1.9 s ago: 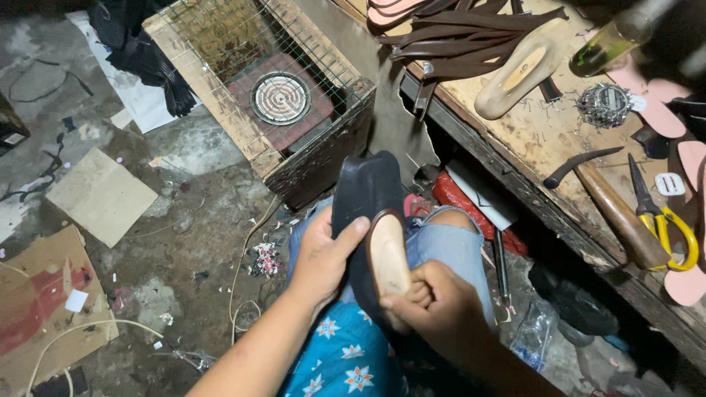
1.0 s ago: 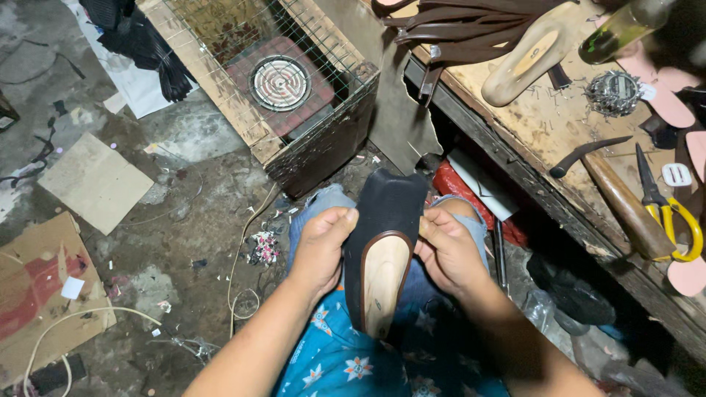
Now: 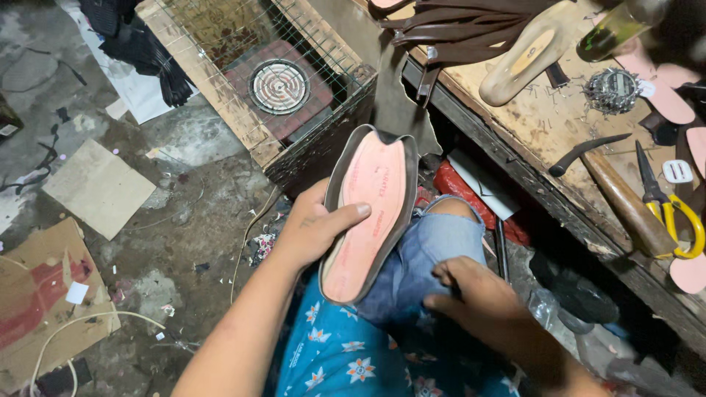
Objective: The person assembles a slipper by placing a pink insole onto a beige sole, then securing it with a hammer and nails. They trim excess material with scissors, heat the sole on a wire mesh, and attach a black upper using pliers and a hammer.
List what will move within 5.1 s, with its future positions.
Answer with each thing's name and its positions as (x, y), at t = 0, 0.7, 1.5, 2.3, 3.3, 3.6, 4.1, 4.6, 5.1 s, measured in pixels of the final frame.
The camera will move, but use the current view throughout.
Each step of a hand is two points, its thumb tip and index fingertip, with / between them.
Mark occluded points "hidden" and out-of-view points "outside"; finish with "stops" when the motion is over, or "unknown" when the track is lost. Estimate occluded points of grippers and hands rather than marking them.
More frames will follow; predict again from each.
shoe last with black upper and pink insole: (368, 214) (413, 230) (428, 231) (411, 217) (404, 217) (379, 221) (376, 227) (380, 229) (367, 230)
metal lasting pliers: hidden (484, 261) (472, 283) (442, 253) (418, 238) (378, 230) (360, 255) (370, 257) (372, 253)
left hand: (366, 210)/(368, 185) (436, 239)/(430, 196) (428, 266)/(435, 224) (400, 236)/(394, 206) (379, 216)/(373, 197) (341, 221)/(335, 206) (331, 248)/(338, 224) (346, 236)/(337, 225) (324, 245)/(326, 209)
right hand: (429, 303)/(433, 271) (468, 264)/(466, 261) (487, 314)/(452, 293) (434, 272)/(420, 257) (406, 247)/(421, 228) (378, 247)/(387, 226) (371, 285)/(377, 270) (377, 280)/(375, 254) (379, 276)/(383, 255)

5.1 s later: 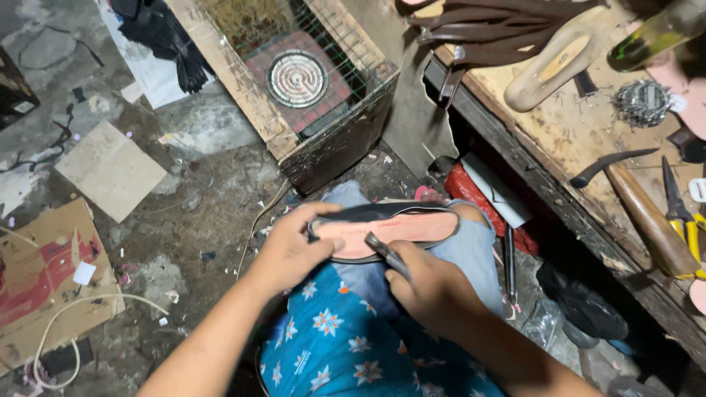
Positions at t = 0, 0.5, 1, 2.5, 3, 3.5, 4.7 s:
shoe last with black upper and pink insole: (384, 230) (367, 219) (400, 233) (416, 254) (434, 253) (437, 256) (354, 206)
metal lasting pliers: (386, 254) (426, 232) (476, 259) (471, 272) (463, 255) (463, 264) (501, 274)
left hand: (340, 243)/(343, 207) (368, 220)/(360, 175) (425, 262)/(447, 208) (451, 264)/(462, 229) (450, 255)/(460, 222) (456, 250)/(459, 229) (349, 210)/(341, 171)
right hand: (392, 277)/(397, 257) (419, 248)/(410, 214) (471, 279)/(481, 240) (469, 291)/(485, 283) (463, 268)/(474, 259) (464, 283)/(476, 274) (483, 288)/(495, 276)

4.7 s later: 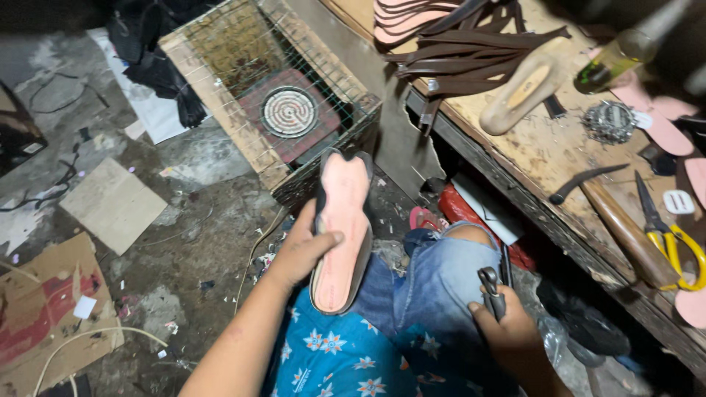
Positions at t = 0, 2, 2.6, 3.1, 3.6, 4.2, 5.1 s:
shoe last with black upper and pink insole: (342, 232) (248, 128) (247, 129) (231, 181) (253, 237) (344, 256) (406, 256)
metal lasting pliers: (492, 293) hidden hidden (507, 302) (470, 268) (394, 283) (480, 269)
left hand: (337, 236)/(329, 199) (277, 127)/(268, 96) (276, 130)/(263, 96) (239, 175)/(202, 150) (265, 248)/(227, 205) (358, 272)/(345, 215) (452, 255)/(457, 225)

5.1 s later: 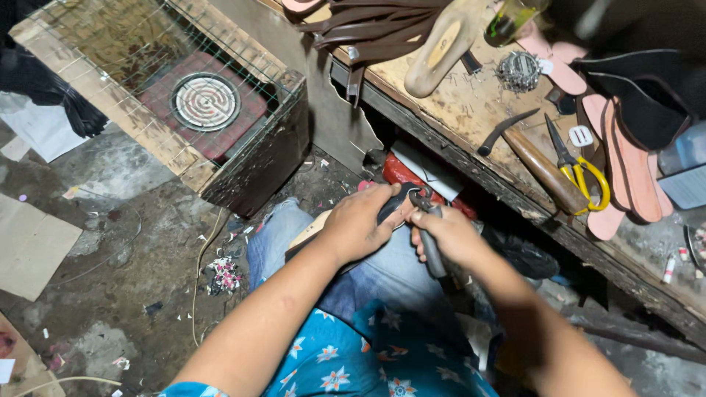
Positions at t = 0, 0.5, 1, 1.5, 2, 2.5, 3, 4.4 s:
metal lasting pliers: (427, 226) (425, 228) (417, 218) (417, 221) (411, 228) (419, 238) (426, 236) (430, 232)
left hand: (398, 217)/(398, 188) (398, 232)/(412, 198) (399, 221)/(399, 198) (399, 227)/(403, 199) (400, 219)/(406, 195) (401, 229)/(405, 201) (408, 241)/(405, 202) (412, 228)/(409, 203)
right hand: (417, 217)/(410, 223) (427, 247)/(431, 225) (402, 225)/(414, 215) (434, 232)/(438, 223) (415, 248)/(425, 235) (419, 255)/(425, 233) (423, 248)/(432, 238) (420, 238)/(425, 230)

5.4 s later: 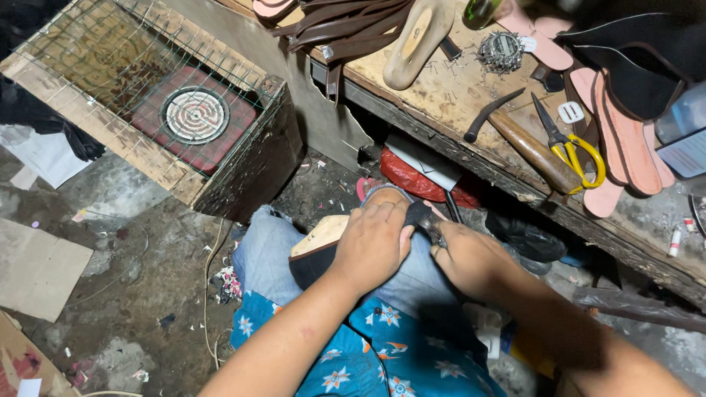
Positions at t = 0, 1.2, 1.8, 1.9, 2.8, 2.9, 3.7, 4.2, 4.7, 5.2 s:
metal lasting pliers: (435, 233) (420, 230) (422, 233) (428, 239) (434, 236) (433, 236) (424, 226) (420, 240) (431, 237) (424, 230)
left hand: (410, 232)/(406, 205) (409, 217)/(405, 205) (410, 225)/(408, 213) (409, 224)/(406, 211) (416, 236)/(408, 211) (417, 237)/(409, 211) (406, 222)/(401, 206) (411, 228)/(414, 208) (414, 229)/(410, 215) (409, 222)/(409, 212)
right hand: (433, 250)/(438, 229) (425, 252)/(431, 240) (427, 259)/(432, 243) (429, 259)/(429, 234) (459, 258)/(453, 229) (463, 263)/(455, 225) (445, 238)/(445, 225) (437, 263)/(438, 256) (446, 259)/(445, 242) (440, 250)/(442, 240)

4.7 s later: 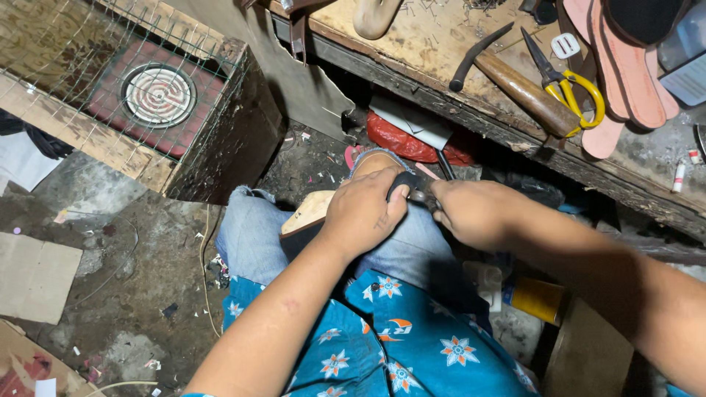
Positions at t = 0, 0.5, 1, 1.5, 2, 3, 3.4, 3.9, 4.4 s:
shoe last with black upper and pink insole: (342, 211) (342, 207) (361, 210) (355, 203) (344, 210) (344, 212) (341, 219) (343, 214) (345, 210)
metal lasting pliers: (424, 197) (415, 191) (424, 156) (437, 157) (418, 197) (418, 200) (423, 214) (428, 200) (427, 200)
left hand: (404, 190)/(399, 176) (397, 183)/(397, 173) (385, 168)/(397, 159) (392, 177)/(397, 170) (400, 186)/(396, 170) (402, 195)/(398, 181) (407, 205)/(406, 186) (403, 198)/(396, 190) (403, 196)/(398, 190)
right hand: (441, 218)/(438, 201) (434, 210)/(435, 199) (402, 176)/(414, 155) (422, 172)/(425, 162) (431, 213)/(437, 203) (427, 216)/(433, 204) (431, 233)/(438, 221) (426, 225)/(419, 211) (431, 219)/(441, 207)

